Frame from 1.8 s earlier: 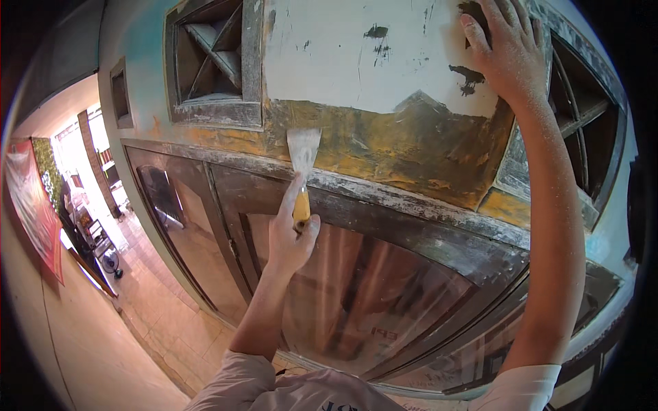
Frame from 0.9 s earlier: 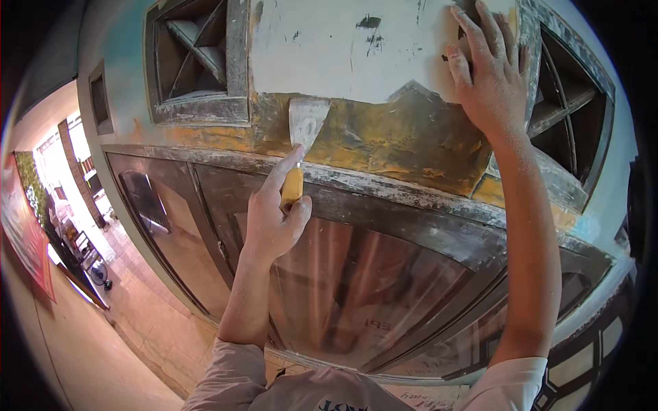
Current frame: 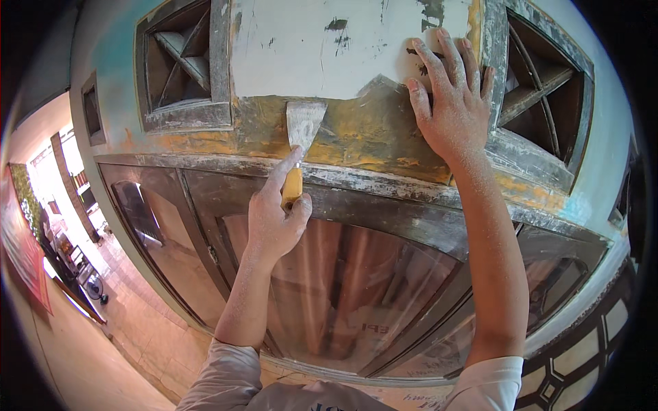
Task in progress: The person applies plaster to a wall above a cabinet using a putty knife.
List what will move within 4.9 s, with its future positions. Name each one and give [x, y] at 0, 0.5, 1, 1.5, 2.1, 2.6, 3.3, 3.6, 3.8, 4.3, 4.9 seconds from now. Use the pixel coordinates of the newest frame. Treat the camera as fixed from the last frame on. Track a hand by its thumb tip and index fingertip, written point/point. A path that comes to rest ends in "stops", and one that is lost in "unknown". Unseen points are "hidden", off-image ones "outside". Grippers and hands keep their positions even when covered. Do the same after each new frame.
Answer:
putty knife with yellow handle: [299, 149] [302, 146] [285, 153] [280, 140] [267, 143] [269, 144] [247, 142] [249, 141] [256, 142] [252, 138] [213, 121]
left hand: [301, 198]/[295, 152] [306, 197]/[300, 152] [294, 188]/[280, 148] [286, 179]/[275, 143] [271, 178]/[264, 144] [273, 180]/[265, 145] [249, 181]/[240, 141] [257, 177]/[245, 138] [264, 181]/[251, 140] [259, 180]/[247, 137] [200, 144]/[202, 112]
right hand: [414, 79]/[416, 42] [416, 86]/[417, 50] [414, 104]/[416, 66] unknown

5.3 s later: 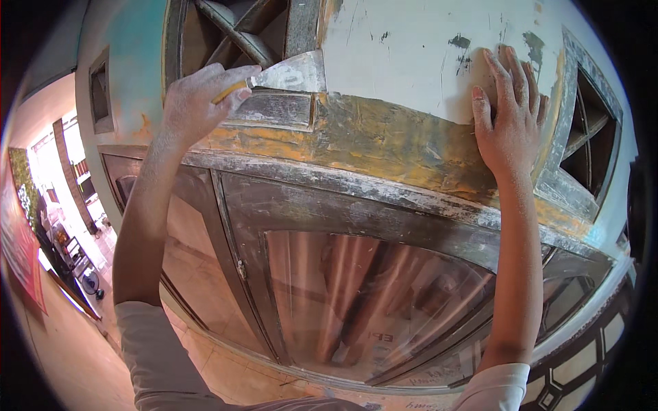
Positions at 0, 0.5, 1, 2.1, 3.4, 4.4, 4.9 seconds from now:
putty knife with yellow handle: [263, 79] [250, 60] [259, 57] [255, 50] [379, 42] [457, 190] [451, 195]
left hand: [239, 92]/[251, 65] [235, 67]/[234, 53] [239, 64]/[238, 47] [237, 60]/[238, 42] [384, 49]/[358, 52] [437, 152]/[406, 158] [407, 74]/[422, 37]

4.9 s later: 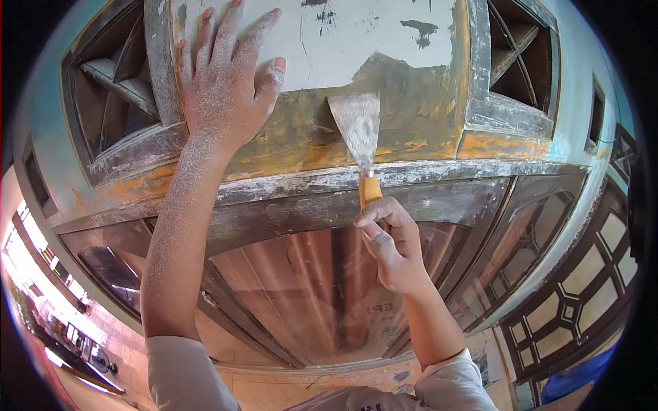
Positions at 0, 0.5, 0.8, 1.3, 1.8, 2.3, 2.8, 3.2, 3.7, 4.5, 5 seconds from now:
putty knife with yellow handle: [366, 164] [375, 156] [378, 155] [372, 152] [414, 168] [452, 133] [445, 136] [433, 140] [429, 132] [439, 91] [443, 22]
left hand: [276, 58]/[279, 13] [264, 64]/[264, 14] [266, 64]/[266, 15] [274, 57]/[278, 12] [260, 61]/[264, 17] [279, 52]/[285, 2] [319, 40]/outside unknown
right hand: [363, 227]/[357, 222] [387, 211]/[372, 216] [390, 211]/[375, 216] [383, 209]/[365, 210] [418, 214]/[403, 209] [461, 179]/[444, 175] [456, 180]/[442, 180] [443, 184]/[428, 182] [432, 177]/[415, 168] [426, 145]/[416, 116] [425, 48]/[425, 16]

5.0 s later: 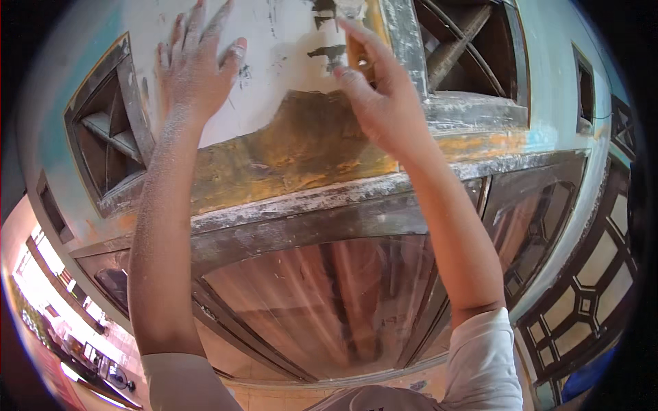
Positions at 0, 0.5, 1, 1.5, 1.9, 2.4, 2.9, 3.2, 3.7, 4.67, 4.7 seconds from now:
putty knife with yellow handle: [355, 36] hidden hidden hidden outside outside outside outside outside outside outside
left hand: [236, 40]/[232, 2] [237, 42]/[227, 3] [201, 42]/[195, 6] [200, 46]/[191, 11] [195, 49]/[186, 14] [210, 50]/[193, 15] [307, 54]/[307, 9] [291, 56]/[295, 10] unknown
right hand: [337, 70]/[340, 35] outside outside outside outside outside outside [496, 6]/outside [522, 8]/outside outside outside

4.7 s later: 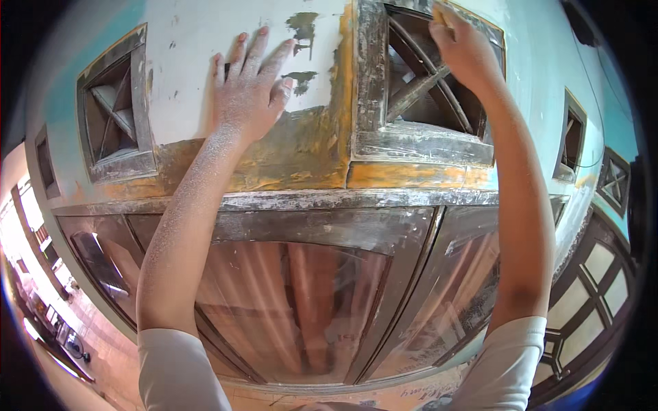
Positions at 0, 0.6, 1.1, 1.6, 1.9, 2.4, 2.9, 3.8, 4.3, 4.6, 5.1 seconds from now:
putty knife with yellow handle: [437, 13] [342, 176] [319, 186] [318, 161] [320, 168] [345, 190] [352, 211] [294, 206] [207, 201] [172, 167] [184, 170]
right hand: [442, 21]/[445, 12] [335, 219]/[343, 176] [316, 217]/[317, 186] [315, 193]/[320, 164] [316, 193]/[323, 166] [339, 222]/[346, 193] [355, 244]/[354, 217] [294, 241]/[292, 209] [261, 193]/[259, 158] [286, 70]/[283, 40] [283, 73]/[277, 44]

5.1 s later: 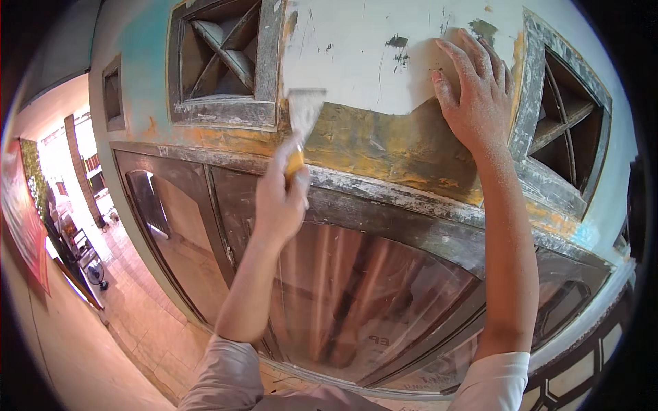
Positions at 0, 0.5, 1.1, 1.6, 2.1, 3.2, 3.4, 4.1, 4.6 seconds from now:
putty knife with yellow handle: [299, 137] [303, 140] [300, 97] [307, 113] [305, 163] [305, 155] [304, 136] [312, 150] [300, 133]
left hand: [300, 169]/[295, 137] [308, 165]/[302, 135] [296, 141]/[297, 100] [303, 161]/[308, 121] [293, 195]/[300, 160] [301, 185]/[299, 148] [305, 174]/[298, 135] [312, 186]/[306, 143] [301, 167]/[294, 126]
right hand: [439, 70]/[441, 39] [440, 70]/[442, 40] [448, 72]/[448, 41] [453, 83]/[453, 49] [459, 92]/[459, 57] [463, 100]/[466, 65] [461, 103]/[464, 70] [451, 136]/[457, 100] [451, 142]/[456, 107]

